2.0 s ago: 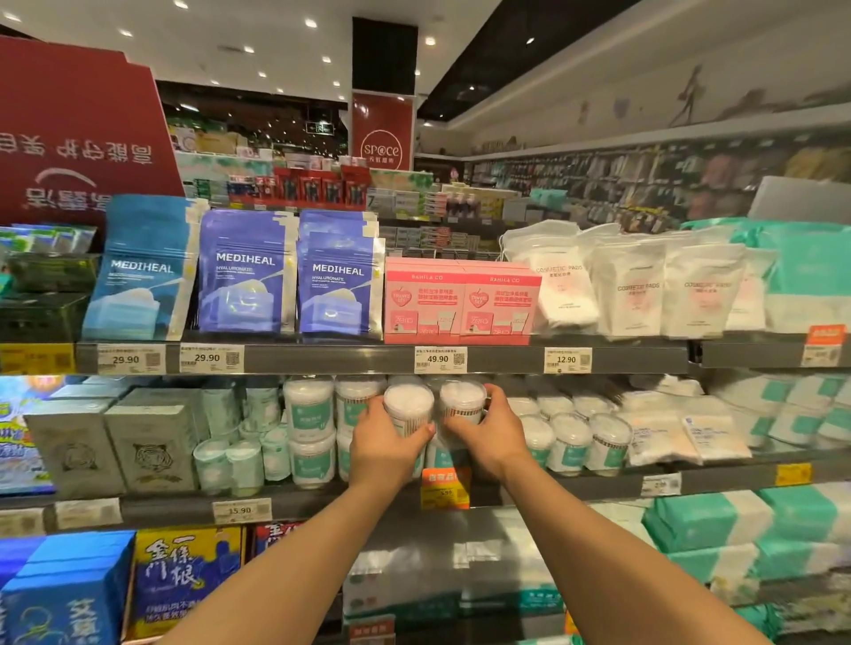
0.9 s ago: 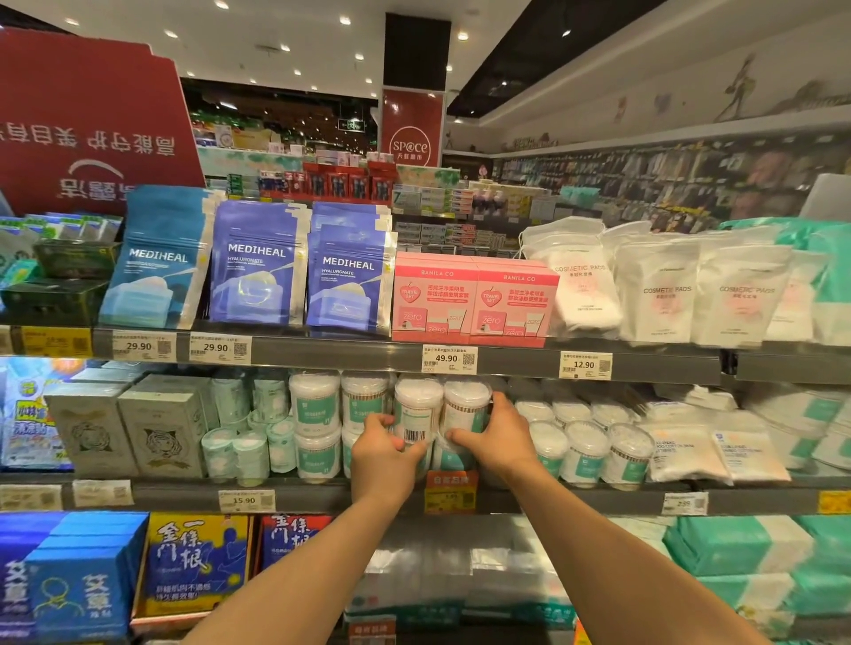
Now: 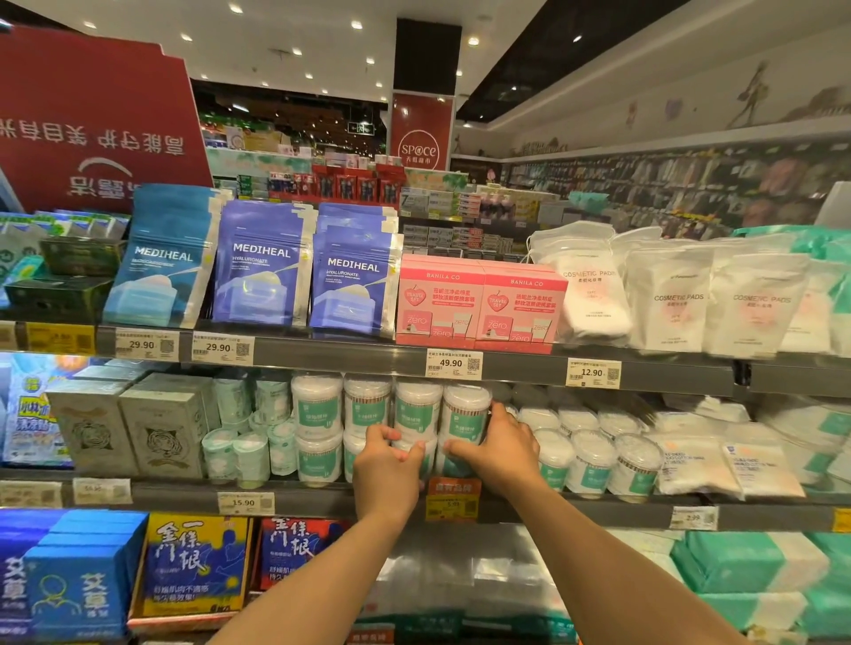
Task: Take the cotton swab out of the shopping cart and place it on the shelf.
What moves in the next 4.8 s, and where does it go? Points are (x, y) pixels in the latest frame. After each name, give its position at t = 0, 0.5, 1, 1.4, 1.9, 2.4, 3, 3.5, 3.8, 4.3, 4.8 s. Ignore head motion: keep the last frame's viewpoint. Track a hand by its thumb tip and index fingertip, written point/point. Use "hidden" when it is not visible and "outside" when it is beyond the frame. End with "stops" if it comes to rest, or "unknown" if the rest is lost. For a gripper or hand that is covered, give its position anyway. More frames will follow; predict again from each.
round cotton swab tub with teal label: hidden hidden hidden hidden hidden hidden outside outside outside outside (651, 530)
left hand: (419, 442)/(399, 439) (413, 437)/(396, 437) (448, 448)/(440, 449) (655, 559)/(642, 582) outside outside outside outside outside outside (623, 626)/(591, 509)
right hand: (444, 441)/(477, 417) (442, 438)/(479, 420) (489, 435)/(514, 424) (713, 596)/(713, 606) outside outside outside outside outside outside (616, 556)/(670, 528)

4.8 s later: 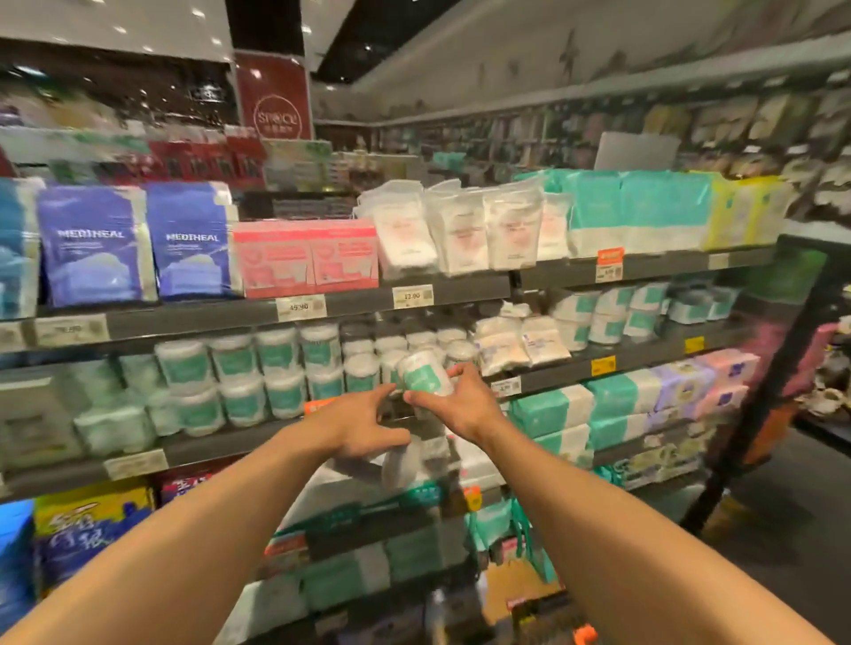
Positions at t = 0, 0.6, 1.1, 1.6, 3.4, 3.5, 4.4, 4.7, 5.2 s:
round cotton swab tub with teal label: (424, 375) (369, 337) (356, 334) (354, 335) hidden hidden hidden hidden hidden
rectangular clear cotton swab box: (386, 468) (351, 420) (348, 416) (407, 419) outside outside outside (785, 598) (789, 420)
rectangular clear cotton swab box: hidden hidden hidden hidden hidden outside outside outside (821, 499)
left hand: (412, 434)/(400, 379) (370, 395)/(356, 353) (364, 388)/(347, 351) (422, 397)/(405, 381) outside outside outside (825, 600)/(774, 586) (799, 423)/(752, 412)
right hand: (408, 398)/(447, 377) (360, 350)/(376, 320) (358, 349)/(370, 316) (435, 362)/(442, 351) unknown

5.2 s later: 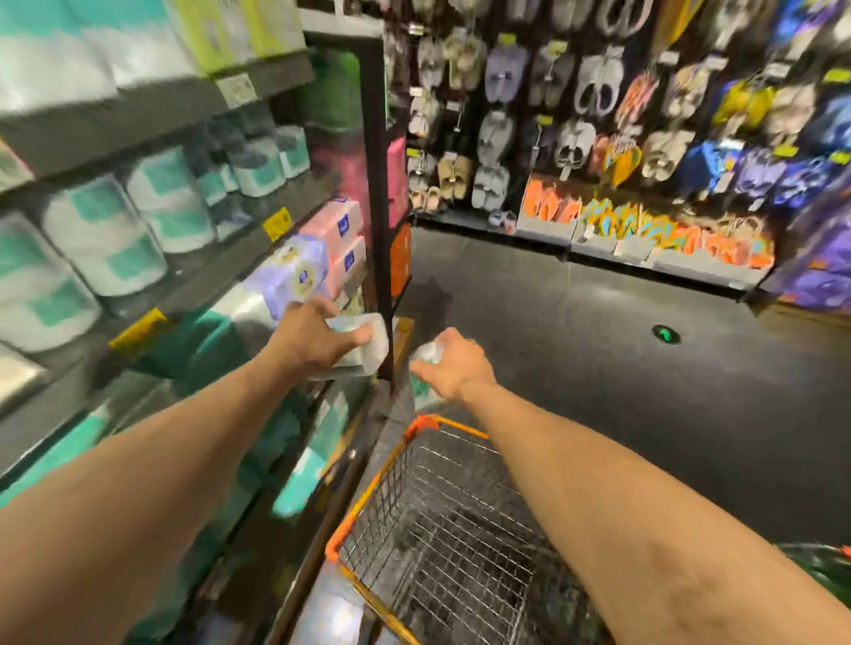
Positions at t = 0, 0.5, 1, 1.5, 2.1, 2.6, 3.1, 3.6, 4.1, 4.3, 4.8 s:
rectangular clear cotton swab box: (354, 346) (302, 241) (266, 184) (283, 144) (279, 158) (280, 149) (255, 163) (255, 144) (262, 158) stops
rectangular clear cotton swab box: (428, 376) (361, 295) (321, 245) (336, 207) (324, 195) (327, 187) (320, 185) (297, 164) (262, 148) (253, 136) (243, 136)
left hand: (373, 329)/(339, 319) (326, 241)/(286, 221) (288, 211)/(253, 157) (301, 186)/(280, 162) (295, 195)/(265, 171) (299, 184)/(268, 163) (257, 187)/(247, 170) (247, 160)/(243, 153) (233, 149)/(236, 156) (228, 135)/(215, 135) (220, 138)/(204, 127)
right hand: (412, 366)/(440, 350) (337, 290)/(344, 246) (294, 229)/(294, 199) (314, 193)/(300, 179) (309, 177)/(289, 174) (314, 172)/(298, 177) (307, 169)/(281, 167) (284, 137)/(280, 150) (268, 132)/(266, 125) (262, 124)/(255, 109) (255, 125)/(252, 115)

